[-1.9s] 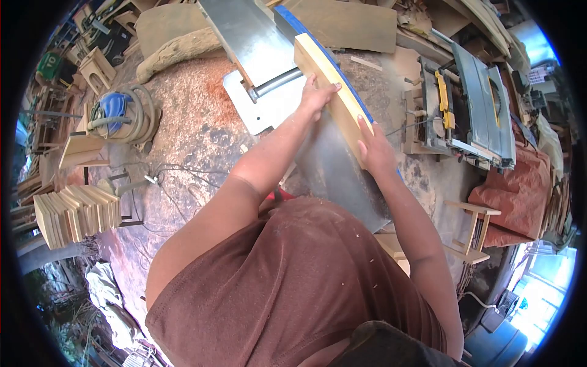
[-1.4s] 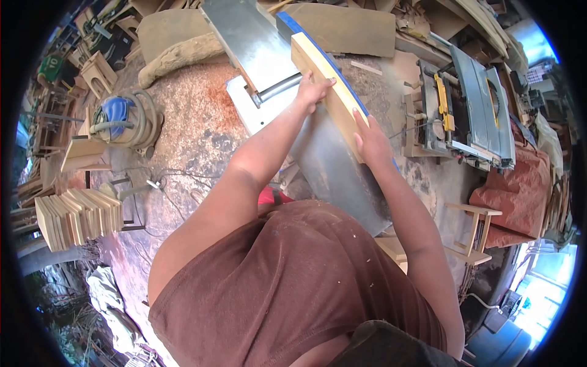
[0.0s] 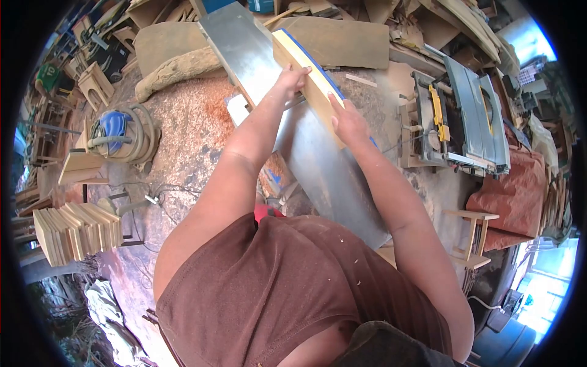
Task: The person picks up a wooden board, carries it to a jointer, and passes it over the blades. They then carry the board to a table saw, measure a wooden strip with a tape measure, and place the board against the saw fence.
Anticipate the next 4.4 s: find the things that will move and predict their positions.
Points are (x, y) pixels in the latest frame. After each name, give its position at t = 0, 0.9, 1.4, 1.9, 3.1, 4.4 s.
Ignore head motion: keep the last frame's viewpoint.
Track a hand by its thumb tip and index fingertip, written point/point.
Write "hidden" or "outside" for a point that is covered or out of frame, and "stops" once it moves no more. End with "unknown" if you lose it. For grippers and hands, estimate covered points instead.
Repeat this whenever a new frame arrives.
pale wooden board: (314, 83) (296, 68) (288, 61) (278, 50) (285, 55) (356, 140)
left hand: (310, 67)/(291, 62) (301, 71)/(308, 74) (284, 55)/(296, 60) (273, 41)/(284, 51) (214, 152)/(228, 147) (347, 118)/(339, 123)
right hand: (334, 117)/(331, 92) (320, 99)/(316, 75) (306, 82)/(302, 60) (295, 68)/(291, 47) (320, 79)/(321, 56) (380, 196)/(394, 172)

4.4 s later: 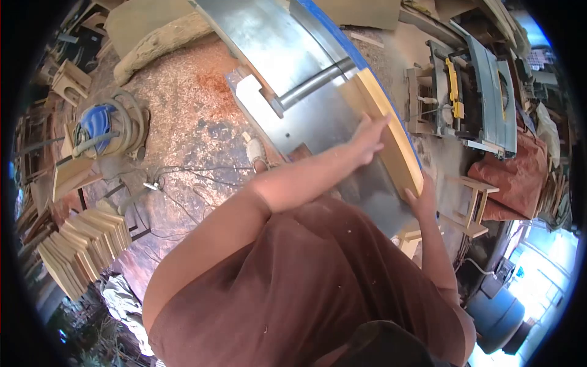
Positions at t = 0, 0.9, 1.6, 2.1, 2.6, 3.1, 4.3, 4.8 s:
pale wooden board: (390, 133) (388, 138) (395, 142) (395, 141) (392, 137) (388, 132) (371, 105) (363, 92)
left hand: (388, 114)/(371, 111) (392, 137)/(366, 121) (405, 143)/(372, 124) (401, 137)/(377, 117) (399, 130)/(372, 110) (393, 123)/(369, 105) (376, 90)/(347, 75) (364, 76)/(353, 69)
right hand: (408, 190)/(424, 168) (408, 193)/(425, 172) (412, 197)/(419, 178) (413, 189)/(417, 174) (411, 183)/(414, 168) (408, 180)/(411, 162) (397, 152)/(398, 134) (388, 137)/(389, 118)

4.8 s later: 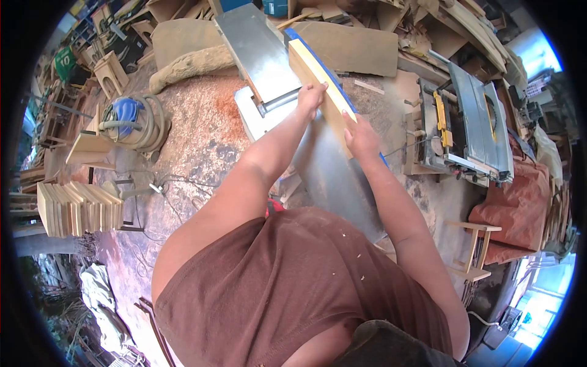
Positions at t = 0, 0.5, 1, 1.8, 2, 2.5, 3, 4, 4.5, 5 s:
pale wooden board: (325, 94) (319, 87) (314, 81) (305, 67) (304, 64) (296, 55) (290, 51) (278, 41) (268, 32) (327, 95)
left hand: (327, 82)/(322, 81) (338, 98)/(322, 93) (331, 88)/(315, 86) (318, 73)/(311, 74) (315, 68)/(311, 71) (310, 56)/(309, 62) (305, 57)/(312, 65) (286, 41)/(300, 49) (274, 38)/(288, 44) (298, 129)/(302, 125)
right hand: (347, 129)/(344, 110) (342, 123)/(341, 104) (337, 112)/(333, 94) (326, 98)/(324, 79) (323, 95)/(322, 77) (316, 83)/(313, 67) (310, 73)/(308, 59) (297, 60)/(295, 45) (291, 51)/(289, 37) (362, 138)/(366, 119)

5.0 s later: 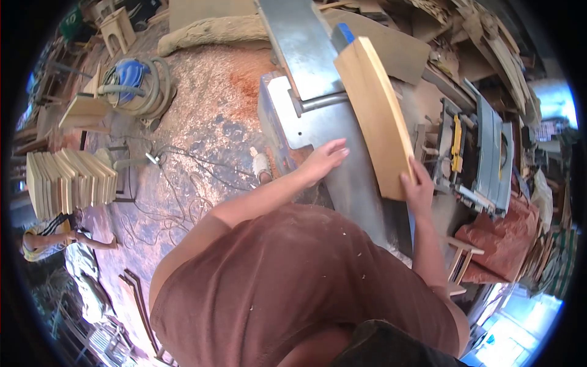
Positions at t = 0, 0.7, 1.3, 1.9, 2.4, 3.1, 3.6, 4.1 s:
pale wooden board: (380, 117) (392, 160) (389, 149) (385, 140) (378, 125) (372, 108) (368, 95) (363, 82)
left hand: (346, 148)/(345, 140) (398, 162)/(377, 142) (395, 151)/(380, 134) (392, 137)/(376, 121) (384, 120)/(370, 106) (377, 99)/(362, 87) (372, 87)/(363, 82) (372, 94)/(374, 98)
right hand: (404, 172)/(412, 154) (402, 214)/(408, 199) (399, 201)/(404, 184) (396, 188)/(401, 170) (392, 172)/(397, 154) (387, 151)/(390, 132) (381, 137)/(384, 118) (376, 122)/(379, 104)

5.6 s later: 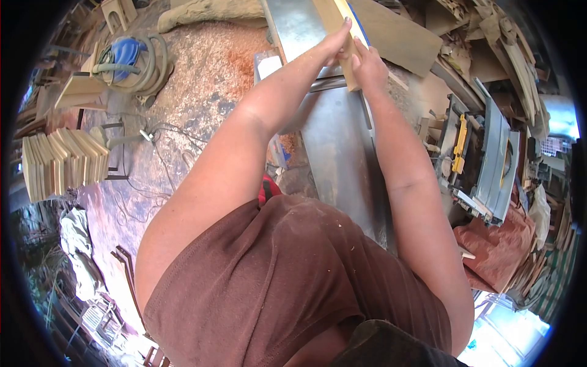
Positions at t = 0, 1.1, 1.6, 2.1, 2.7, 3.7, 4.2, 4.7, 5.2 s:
pale wooden board: (341, 26) (347, 39) (390, 161) (388, 162) (384, 146) (380, 126) (374, 111) (371, 100) (367, 84)
left hand: (346, 17)/(350, 34) (307, 51)/(312, 54) (399, 167)/(385, 152) (397, 170)/(385, 152) (393, 155)/(384, 139) (387, 125)/(371, 109) (381, 109)/(369, 95) (381, 96)/(366, 82) (376, 80)/(361, 69)
right hand: (353, 55)/(356, 36) (379, 69)/(386, 54) (396, 221)/(407, 208) (393, 219)/(402, 205) (392, 201)/(396, 185) (388, 177)/(394, 160) (386, 160)/(390, 143) (383, 147)/(387, 129) (379, 130)/(382, 112)

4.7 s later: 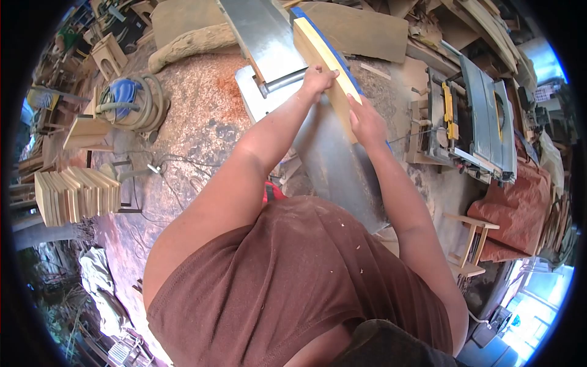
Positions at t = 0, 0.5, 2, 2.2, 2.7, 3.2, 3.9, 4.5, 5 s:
pale wooden board: (330, 75) (324, 64) (298, 33) (292, 27) (282, 17) (275, 11) (269, 5) (159, 93) (102, 171)
left hand: (339, 70)/(326, 65) (331, 59)/(319, 56) (311, 39)/(314, 45) (301, 28)/(310, 37) (286, 17)/(298, 25) (257, 154)/(258, 155) (270, 155)/(271, 157) (131, 114)/(136, 101) (66, 181)/(69, 177)
right hand: (352, 111)/(350, 94) (345, 98)/(342, 82) (316, 53)/(313, 41) (311, 47)/(307, 35) (300, 32)/(297, 21) (289, 20)/(288, 5) (288, 15)/outside (185, 100)/(188, 99) (121, 159)/(119, 174)

